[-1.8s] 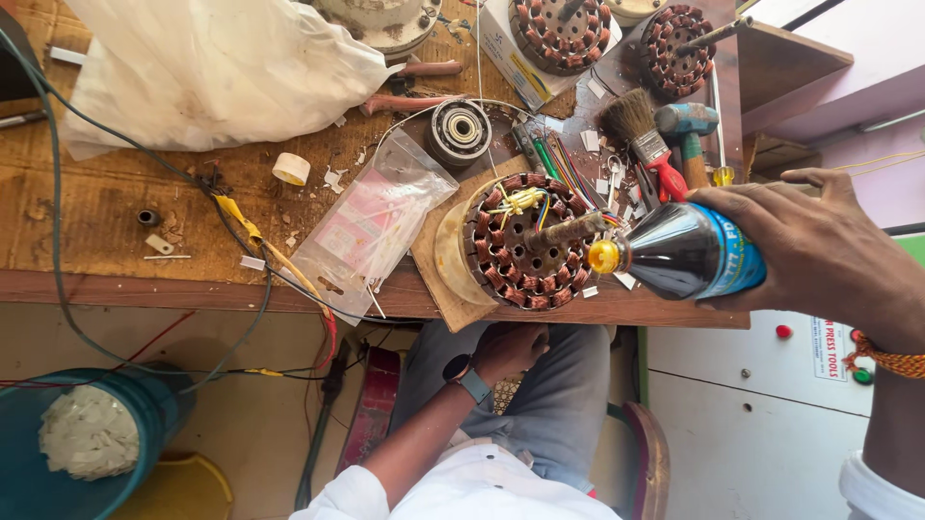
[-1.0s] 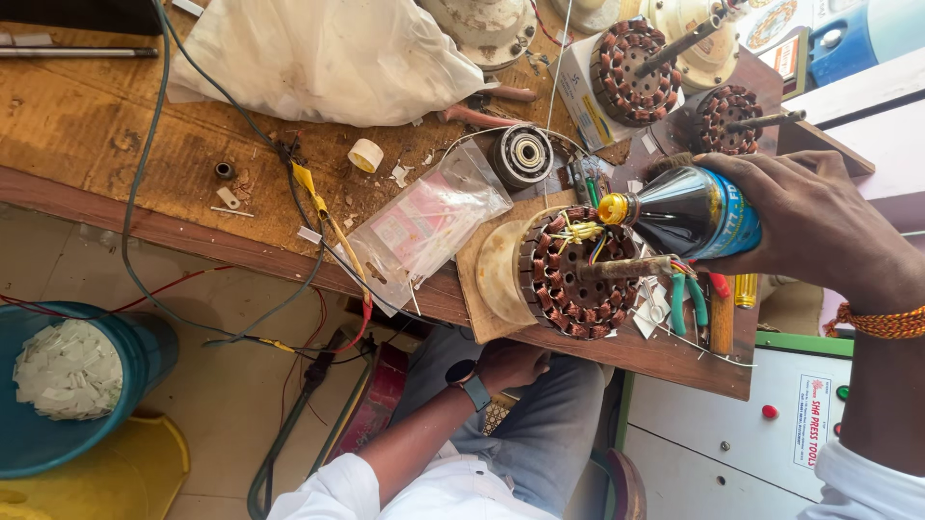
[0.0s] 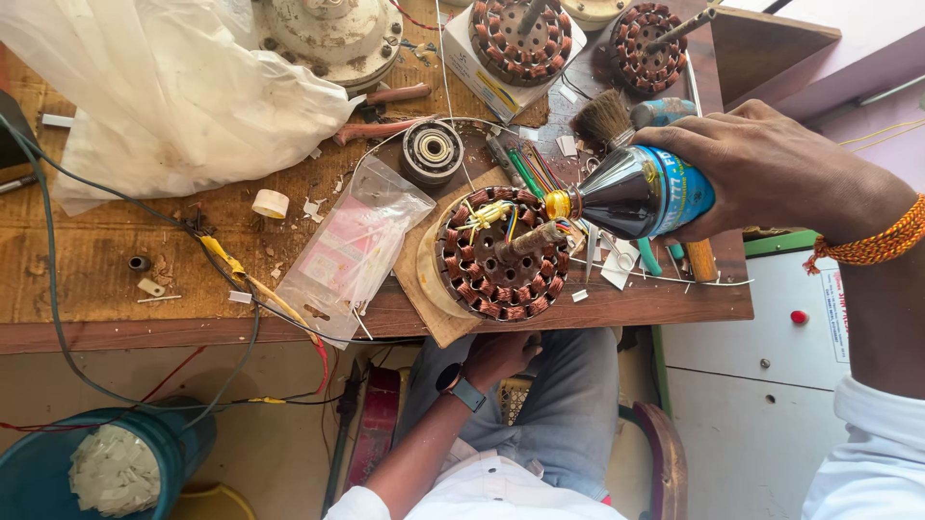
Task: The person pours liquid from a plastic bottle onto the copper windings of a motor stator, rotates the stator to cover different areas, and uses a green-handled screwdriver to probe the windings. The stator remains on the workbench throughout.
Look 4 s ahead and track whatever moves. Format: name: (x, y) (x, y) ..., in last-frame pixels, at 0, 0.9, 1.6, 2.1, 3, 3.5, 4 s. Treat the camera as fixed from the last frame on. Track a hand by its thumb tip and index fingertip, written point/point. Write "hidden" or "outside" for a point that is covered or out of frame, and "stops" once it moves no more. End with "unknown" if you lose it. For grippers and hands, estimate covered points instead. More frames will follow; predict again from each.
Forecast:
plastic bottle with blue label and yellow cap: (650, 192) (670, 235) (675, 269) (671, 279) (647, 271) (677, 295) (828, 328)
left hand: (548, 348)/(539, 339) (548, 354)/(538, 346) (548, 356)/(538, 348) (545, 358)/(535, 351) (547, 358)/(535, 351) (541, 358)/(532, 350) (555, 394)/(556, 381)
right hand: (678, 247)/(638, 130) (698, 291)/(653, 177) (693, 331)/(659, 211) (693, 342)/(653, 226) (668, 342)/(621, 220) (677, 359)/(670, 257) (813, 357)/(872, 327)

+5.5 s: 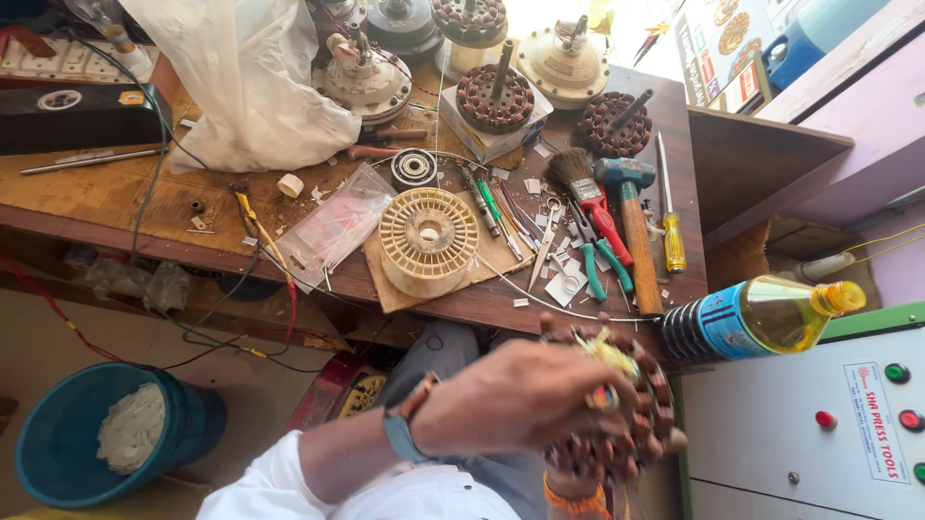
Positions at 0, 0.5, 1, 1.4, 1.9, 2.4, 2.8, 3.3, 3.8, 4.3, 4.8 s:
motor stator with copper windings and shaft: (610, 404) (604, 400) (490, 182) (438, 187) (467, 187) (453, 178) (443, 187) (404, 218) (419, 218) (425, 222) (431, 225)
left hand: (621, 439)/(623, 403) (553, 395)/(568, 356) (342, 352)/(369, 360) (347, 355)/(363, 359) (426, 234)/(381, 152) (396, 238)/(393, 211) (361, 261)/(364, 241) (388, 277)/(402, 266) (356, 264)/(366, 262) (384, 249)/(394, 223) (385, 244)/(395, 230)
right hand: (662, 401)/(615, 327) (651, 401)/(673, 320) (476, 231)/(486, 97) (439, 248)/(412, 119) (468, 241)/(460, 102) (437, 228)/(433, 101) (424, 236)/(412, 118) (390, 268)/(363, 155) (480, 357)/(494, 333) (704, 392)/(705, 393) (638, 435)/(636, 429)

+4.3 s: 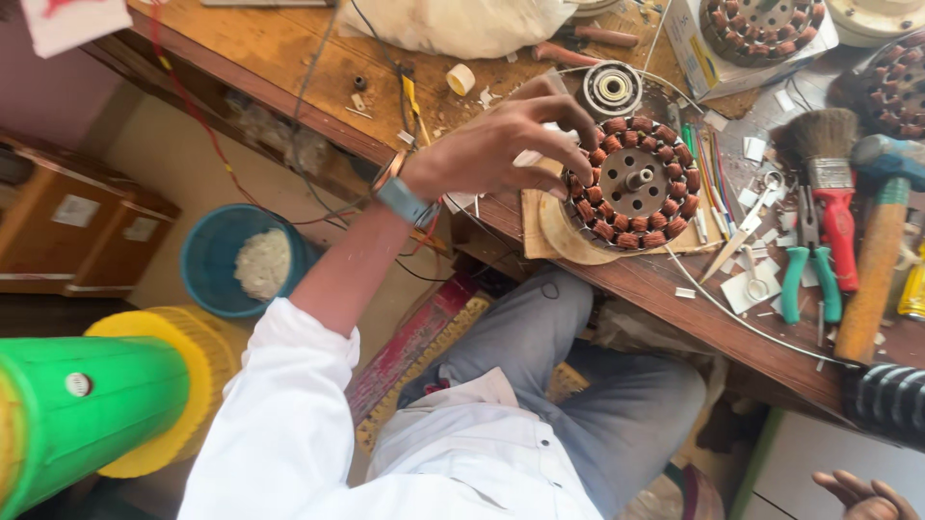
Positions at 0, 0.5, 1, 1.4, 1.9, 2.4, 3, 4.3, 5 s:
motor stator with copper windings and shaft: (630, 183) (628, 183) (633, 184) (632, 186) (638, 190) (642, 195) (645, 194) (645, 198) (630, 203)
left hand: (567, 203)/(594, 178) (565, 192)/(582, 179) (585, 255)/(614, 232) (583, 247)/(598, 234) (613, 259)/(632, 241) (602, 255)/(636, 245) (656, 265)/(659, 242) (681, 238)/(675, 221) (639, 237)/(698, 211)
right hand: (856, 451)/(854, 449) (744, 456)/(741, 446) (765, 495)/(757, 483) (757, 502)/(751, 489) (744, 508)/(731, 488) (739, 497)/(724, 484) (733, 512)/(718, 493) outside/(718, 498) outside/(720, 498)

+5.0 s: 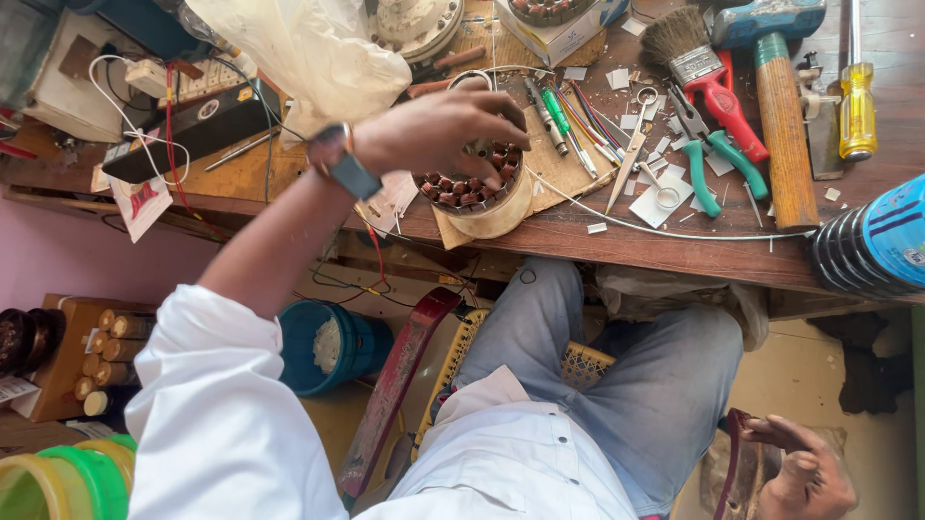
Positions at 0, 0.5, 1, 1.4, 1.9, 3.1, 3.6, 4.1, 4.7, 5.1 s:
plastic bottle with blue label and yellow cap: (882, 243) (882, 243) (882, 243) (882, 243) (882, 243) (882, 243) outside (857, 144) (501, 48) (495, 50)
left hand: (494, 185)/(531, 143) (478, 168)/(525, 151) (490, 163)/(526, 144) (482, 160)/(513, 155) (491, 172)/(475, 83) (499, 341)/(502, 336) (577, 342)/(584, 334) (578, 326)/(581, 333) (567, 288)/(580, 303) (560, 275)/(588, 301)
right hand: (802, 449)/(771, 427) (795, 442)/(777, 424) (793, 439)/(771, 390) (784, 425)/(767, 385) (803, 384)/(803, 367) outside (886, 237)/outside (863, 190)/outside (579, 104)/outside (589, 96)/outside

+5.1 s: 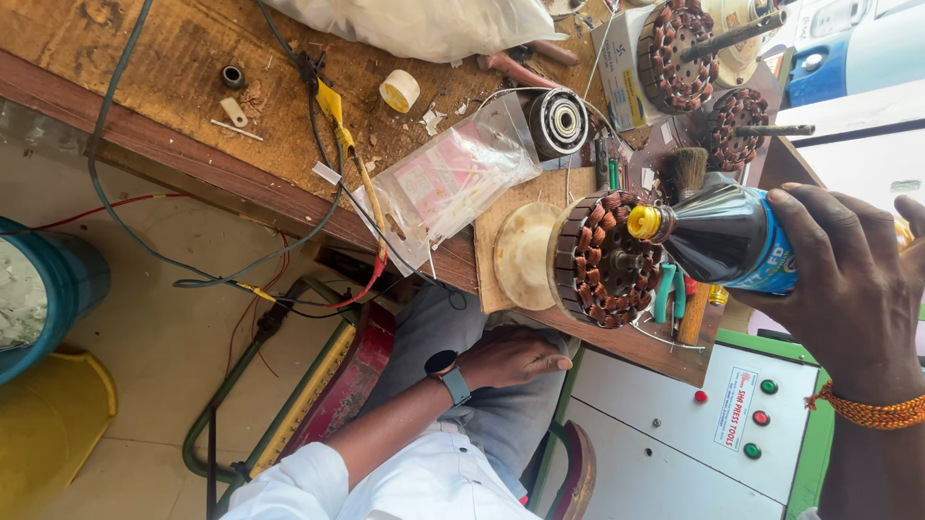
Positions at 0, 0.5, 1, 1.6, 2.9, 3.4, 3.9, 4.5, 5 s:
plastic bottle with blue label and yellow cap: (744, 238) (746, 234) (761, 245) (772, 284) (753, 342) (744, 334) (739, 341) (772, 353) (786, 319)
left hand: (568, 365)/(549, 370) (568, 353)/(554, 359) (568, 351)/(559, 354) (565, 355)/(560, 355) (569, 368)/(556, 369) (571, 367)/(553, 370) (572, 368)/(555, 371) (572, 372)/(539, 373) (572, 373)/(550, 372)
right hand: (726, 283)/(776, 202) (730, 275)/(776, 196) (738, 283)/(784, 206) (732, 318)/(784, 235) (727, 381)/(761, 290) (717, 365)/(753, 273) (716, 375)/(748, 281) (734, 380)/(773, 295) (737, 345)/(780, 262)

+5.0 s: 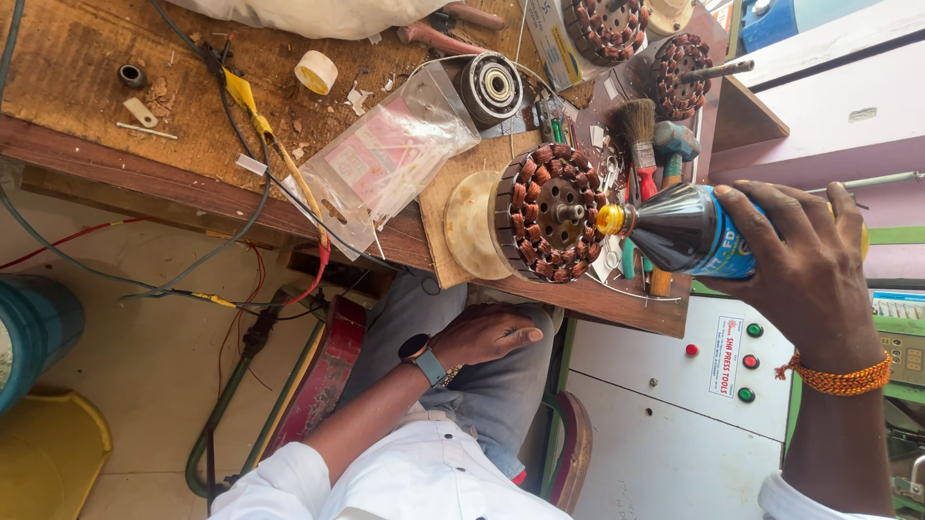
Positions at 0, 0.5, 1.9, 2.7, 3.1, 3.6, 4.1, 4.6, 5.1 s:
plastic bottle with blue label and yellow cap: (711, 231) (709, 195) (698, 158) (690, 144) (700, 162) (708, 195) (711, 233) (708, 260) (699, 283)
right hand: (697, 280)/(723, 189) (703, 244)/(718, 153) (688, 214)/(703, 109) (675, 203)/(693, 94) (680, 219)/(707, 117) (698, 253)/(721, 153) (696, 291)/(726, 189) (701, 316)/(723, 218) (695, 340)/(708, 235)

